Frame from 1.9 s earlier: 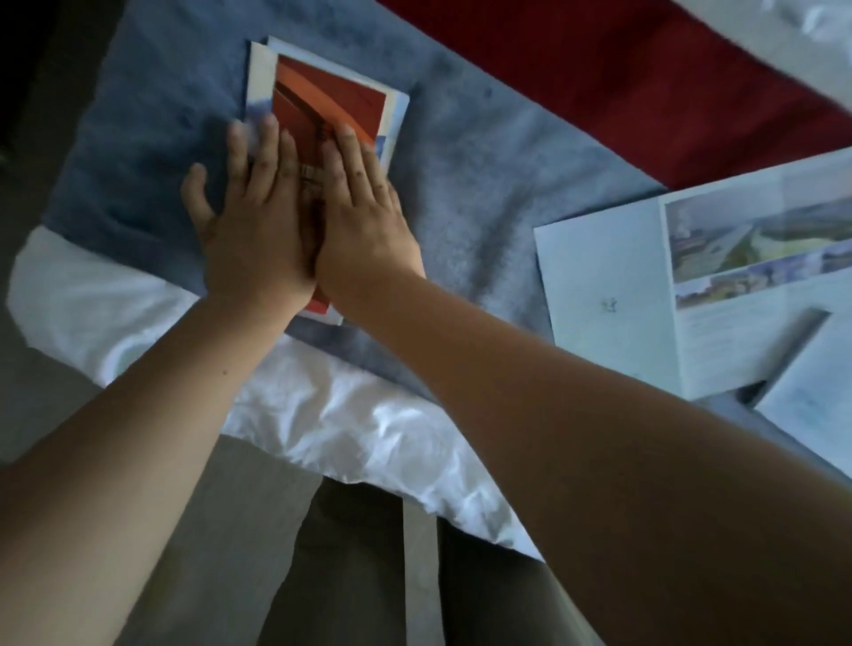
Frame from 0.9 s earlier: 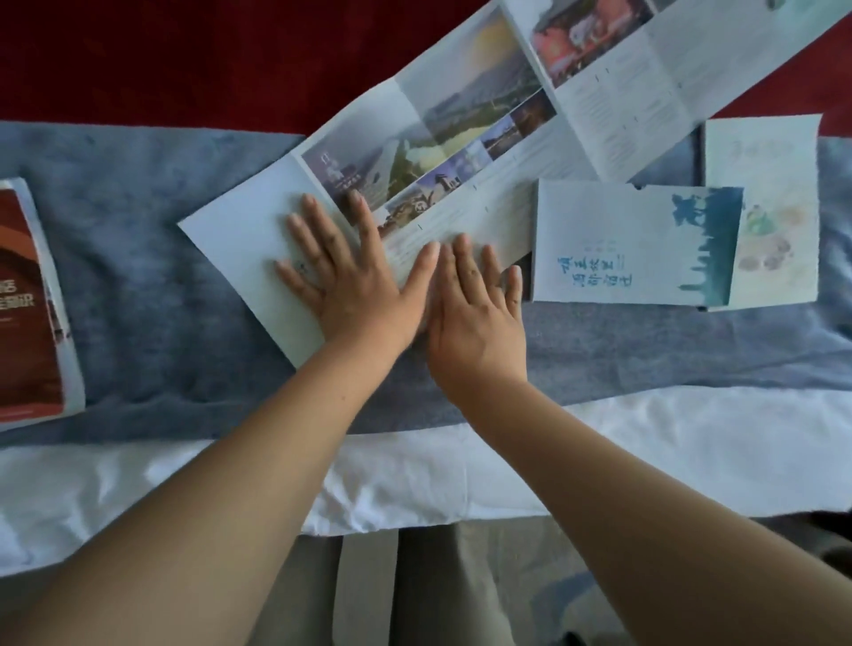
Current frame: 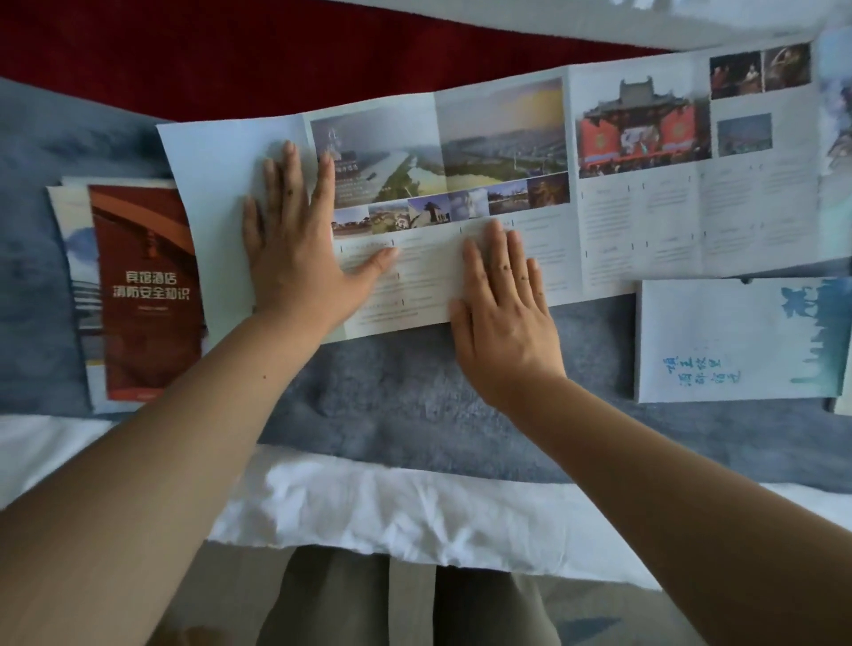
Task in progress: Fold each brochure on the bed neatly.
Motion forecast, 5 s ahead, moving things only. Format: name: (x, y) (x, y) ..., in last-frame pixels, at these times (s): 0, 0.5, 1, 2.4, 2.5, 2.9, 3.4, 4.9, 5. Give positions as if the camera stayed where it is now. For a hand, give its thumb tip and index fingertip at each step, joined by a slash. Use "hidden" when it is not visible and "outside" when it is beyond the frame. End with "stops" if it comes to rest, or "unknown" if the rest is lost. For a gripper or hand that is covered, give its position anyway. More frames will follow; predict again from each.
fold-out brochure with horse statue cover: (559, 193) (544, 210) (529, 217) (585, 227) (584, 230) (559, 230) (564, 229) (470, 230) (457, 236)
left hand: (392, 245)/(318, 146) (324, 247)/(249, 140) (241, 216)/(139, 145) (467, 214)/(402, 112) (490, 211)/(426, 119) (514, 214)/(449, 149) (519, 213)/(447, 148) (448, 218)/(432, 109) (464, 220)/(445, 120)
right hand: (462, 294)/(480, 235) (388, 257)/(401, 188) (360, 265)/(378, 191) (489, 278)/(499, 209) (512, 283)/(530, 212) (576, 281)/(619, 206) (577, 262)/(640, 192) (483, 260)/(505, 192) (509, 259)/(534, 191)

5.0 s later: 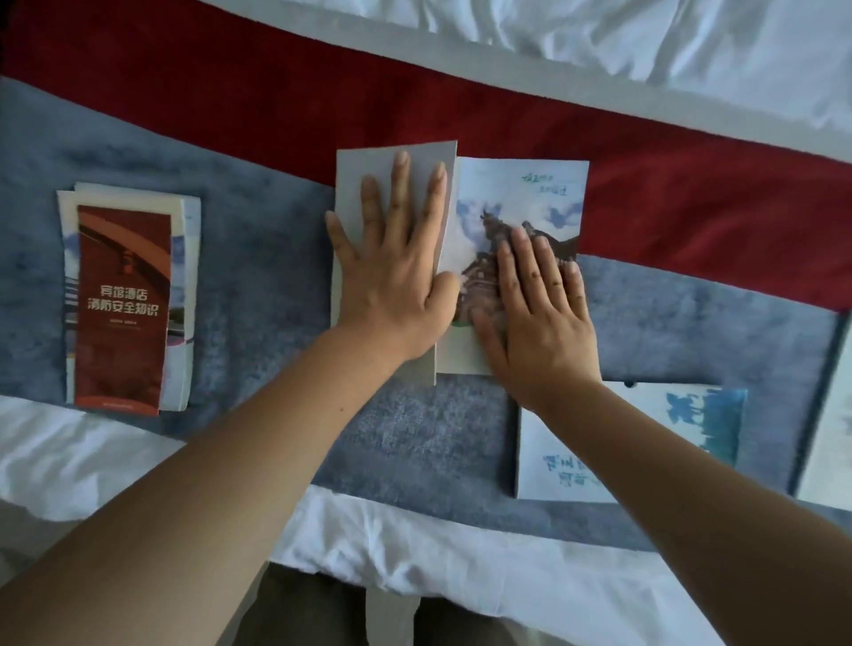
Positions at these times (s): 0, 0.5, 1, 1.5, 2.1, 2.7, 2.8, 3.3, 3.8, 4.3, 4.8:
fold-out brochure with horse statue cover: (459, 262) (460, 263) (457, 263) (382, 243) (267, 247) (237, 242) (206, 244) (135, 280) (139, 282) (156, 283) (153, 313)
left hand: (439, 267)/(432, 170) (479, 262)/(451, 192) (436, 278)/(410, 217) (369, 244)/(356, 169) (240, 281)/(226, 231) (197, 290)/(187, 243) (157, 298)/(146, 246) (108, 325)/(68, 272) (116, 315)/(93, 272) (141, 311)/(117, 264) (131, 314)/(105, 264)
right hand: (485, 305)/(516, 242) (512, 306)/(538, 250) (478, 278)/(523, 220) (388, 271)/(392, 206) (268, 300)/(275, 241) (241, 312)/(247, 250) (215, 319)/(219, 254) (147, 352)/(136, 292) (131, 312)/(148, 253) (148, 308)/(162, 250) (164, 314)/(156, 250)

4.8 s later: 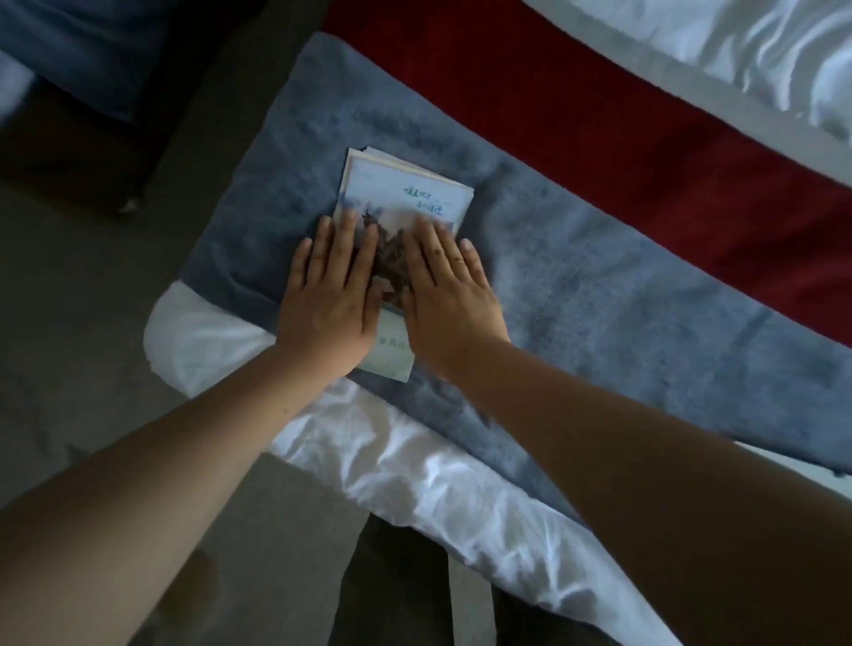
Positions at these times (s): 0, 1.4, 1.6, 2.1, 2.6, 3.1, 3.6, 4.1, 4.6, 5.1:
white and blue paper sleeve: (799, 469) (834, 501) (814, 412) (768, 370) (848, 406) outside (789, 368) (662, 293) (563, 265) (552, 266)
cream booklet with food illustration: outside outside outside outside outside outside outside outside (688, 342) (687, 342)
left hand: (375, 278)/(363, 225) (790, 524)/outside (793, 389)/outside (812, 436)/(836, 349) outside outside (814, 451)/(833, 342) (697, 366)/(688, 260) (597, 340)/(564, 231) (593, 328)/(558, 231)
right hand: (409, 286)/(419, 226) outside (845, 515)/outside (788, 503)/(812, 458) outside outside outside (793, 456)/(841, 386) (599, 362)/(648, 280) (596, 385)/(644, 329)

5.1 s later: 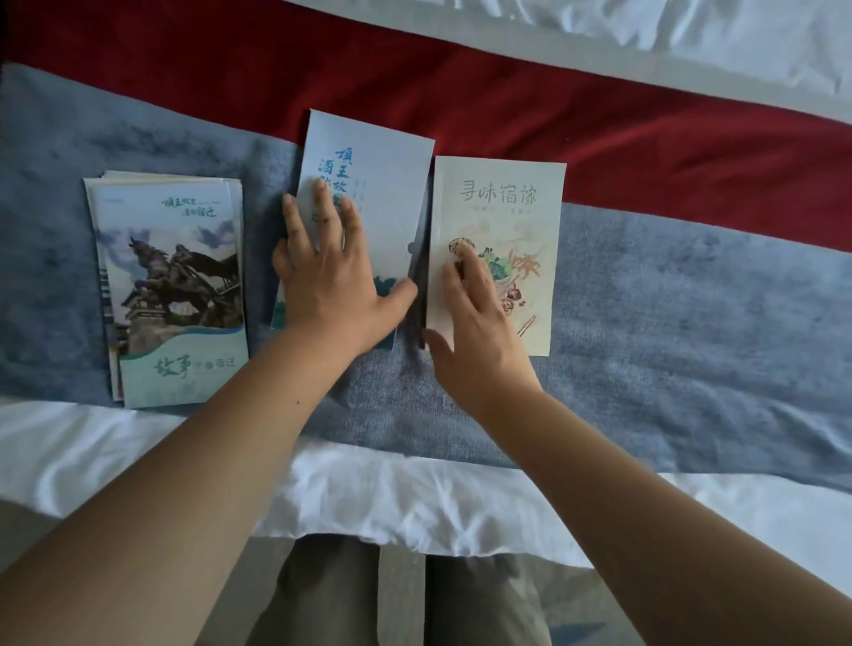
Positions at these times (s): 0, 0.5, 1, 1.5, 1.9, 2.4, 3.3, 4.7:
white and blue paper sleeve: (355, 229) (357, 234) (358, 233) (359, 238) (359, 241) (364, 245) (361, 238) (170, 282)
cream booklet with food illustration: (494, 256) (485, 262) (521, 234) (493, 245) (487, 259) (454, 258) (431, 210) (221, 222)
left hand: (409, 274)/(339, 193) (405, 271)/(363, 236) (398, 269)/(359, 232) (398, 273)/(357, 223) (407, 278)/(355, 216) (408, 286)/(364, 225) (381, 284)/(369, 238) (201, 347)/(156, 265)
right hand: (431, 327)/(454, 258) (520, 291)/(553, 246) (578, 252)/(570, 245) (539, 261)/(529, 261) (531, 287)/(515, 287) (473, 291)/(503, 237) (418, 297)/(428, 240) (204, 363)/(184, 267)

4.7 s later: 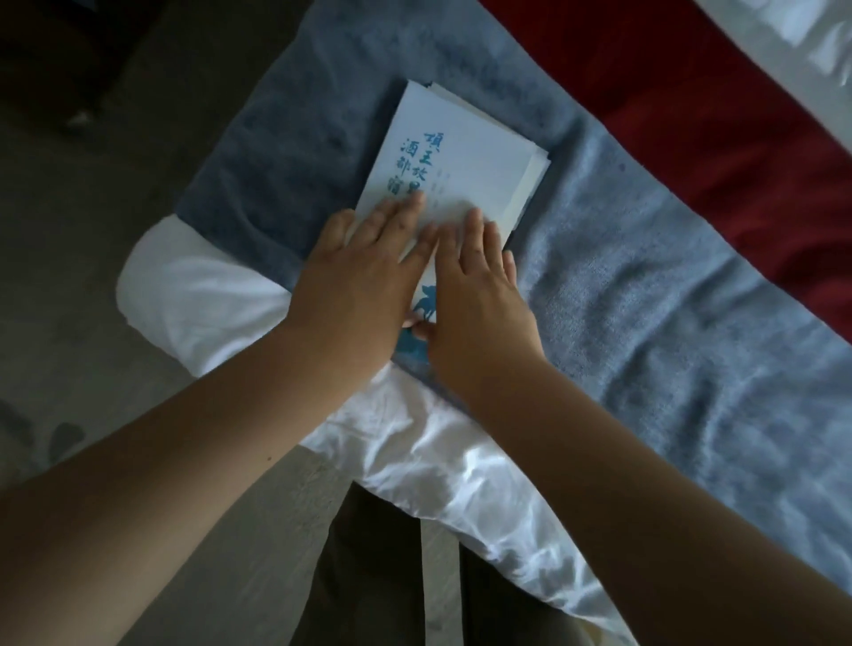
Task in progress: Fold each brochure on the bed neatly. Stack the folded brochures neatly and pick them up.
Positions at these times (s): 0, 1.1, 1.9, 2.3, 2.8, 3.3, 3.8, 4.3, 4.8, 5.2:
white and blue paper sleeve: (439, 220) (438, 220) (435, 244) (436, 247) (680, 243) hidden hidden hidden hidden hidden
left hand: (428, 295)/(442, 199) (395, 221)/(371, 161) (424, 238)/(398, 192) (435, 253)/(417, 225) (675, 226)/(611, 179) unknown
right hand: (420, 310)/(457, 212) (421, 276)/(502, 216) (448, 285)/(478, 222) (453, 306)/(467, 226) (697, 349)/(772, 196) unknown

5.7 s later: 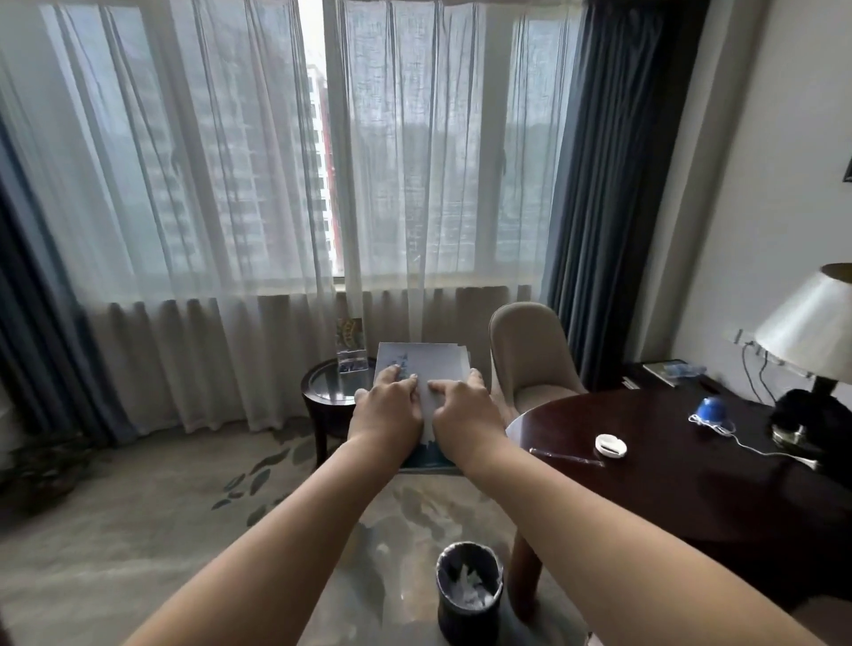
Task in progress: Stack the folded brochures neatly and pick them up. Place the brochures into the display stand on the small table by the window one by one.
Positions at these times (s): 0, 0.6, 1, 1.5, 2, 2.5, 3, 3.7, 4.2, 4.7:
white and blue paper sleeve: (421, 400) (397, 313) (368, 296) (351, 279) (347, 284) (344, 303) (351, 355) (354, 383) stops
left hand: (412, 391)/(412, 380) (392, 308)/(388, 306) (365, 290)/(363, 287) (345, 275)/(346, 270) (343, 284)/(342, 278) (340, 307)/(343, 302) (349, 360)/(351, 357) (349, 386)/(352, 382) stops
right hand: (442, 397)/(431, 385) (413, 316)/(414, 303) (379, 299)/(381, 287) (359, 283)/(360, 272) (353, 287)/(355, 277) (348, 306)/(352, 295) (356, 354)/(359, 346) (360, 387)/(360, 379) stops

